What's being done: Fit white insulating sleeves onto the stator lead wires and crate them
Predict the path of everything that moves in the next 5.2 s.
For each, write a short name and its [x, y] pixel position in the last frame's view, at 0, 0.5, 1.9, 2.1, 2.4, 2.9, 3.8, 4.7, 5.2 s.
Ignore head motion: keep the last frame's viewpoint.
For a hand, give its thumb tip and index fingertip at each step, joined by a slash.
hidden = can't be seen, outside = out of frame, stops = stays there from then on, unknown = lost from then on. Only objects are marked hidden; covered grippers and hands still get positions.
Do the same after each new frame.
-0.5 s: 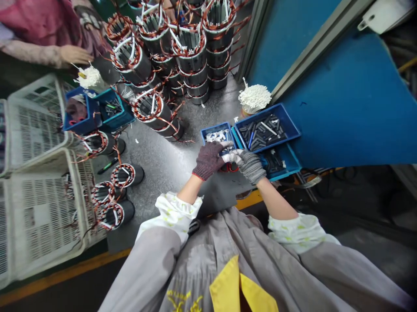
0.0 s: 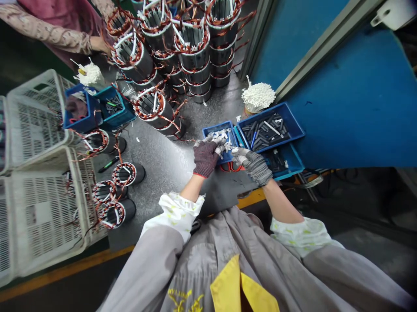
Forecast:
copper-wound stator: [152, 106] [152, 106] [152, 106] [152, 106] [152, 106] [152, 109] [164, 185] [165, 187] [158, 200]
copper-wound stator: [166, 121] [166, 121] [166, 121] [166, 121] [166, 121] [166, 125] [182, 186] [183, 187] hidden
copper-wound stator: [175, 131] [175, 131] [175, 131] [175, 131] [175, 131] [175, 132] [192, 185] [193, 185] hidden
left hand: [220, 148]/[222, 143] [228, 152]/[224, 151] unknown
right hand: [236, 157]/[231, 152] [229, 159]/[225, 155] [194, 176]/[188, 163] [198, 165]/[193, 157] [233, 158]/[228, 152] [190, 175]/[185, 168] [261, 168]/[260, 167] [268, 128]/[270, 127] [208, 185]/[206, 179]

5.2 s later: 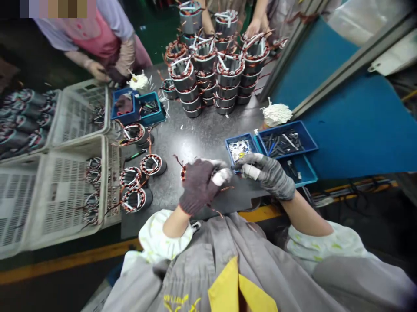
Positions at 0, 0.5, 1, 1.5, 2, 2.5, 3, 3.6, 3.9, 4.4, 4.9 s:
copper-wound stator: [195, 176] [199, 177] [200, 177] [201, 178] [193, 179] [195, 179] [195, 178] [198, 177] [198, 177] [168, 178] [161, 185]
left hand: [219, 171]/[219, 170] [197, 166]/[199, 161] [198, 167]/[197, 162] [197, 167]/[195, 160] [185, 174]/[184, 171] [188, 176]/[181, 171] [187, 172]/[185, 160] [186, 175]/[178, 164] [214, 190]/[206, 172] [172, 178]/[169, 174] [201, 188]/[199, 176]
right hand: [242, 167]/[238, 164] [225, 162]/[221, 161] unknown

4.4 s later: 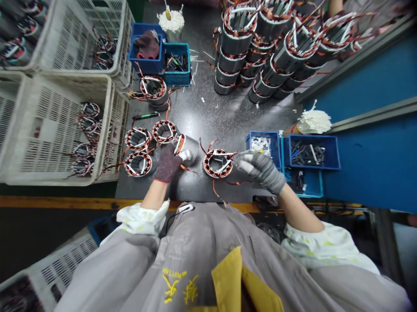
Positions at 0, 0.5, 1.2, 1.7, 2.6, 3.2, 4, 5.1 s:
copper-wound stator: [184, 151] [172, 154] stops
copper-wound stator: [218, 163] [217, 164] [220, 164] [217, 165] [218, 165] [218, 165] [219, 165] [226, 157]
left hand: [190, 153]/[185, 148] [218, 172]/[216, 159] [213, 156]/[214, 150] [206, 159]/[212, 154] [207, 161]/[206, 151] [207, 161]/[206, 153] [212, 158]/[213, 148] [269, 144]/[265, 140]
right hand: [238, 161]/[233, 163] [223, 171]/[222, 169] [232, 161]/[227, 167] [218, 156]/[216, 142] [231, 143]/[229, 144] [235, 129]/[230, 139] [248, 127]/[245, 139] [316, 151]/[313, 152]

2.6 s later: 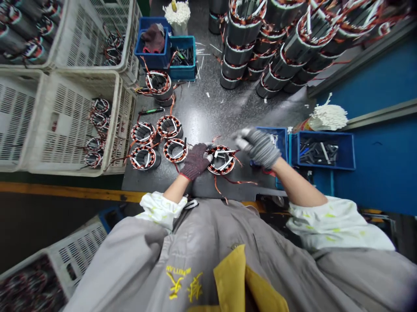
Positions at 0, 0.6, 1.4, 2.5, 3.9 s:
copper-wound stator: [221, 160] [221, 160] [222, 160] [228, 152] [221, 159]
left hand: [209, 156]/[209, 146] [210, 156]/[209, 148] [214, 153]/[216, 143] [275, 139]/[272, 135] [226, 152]/[225, 139]
right hand: [234, 137]/[232, 138] [238, 123]/[233, 134] [252, 120]/[249, 133] [329, 149]/[325, 150] [241, 153]/[236, 144]

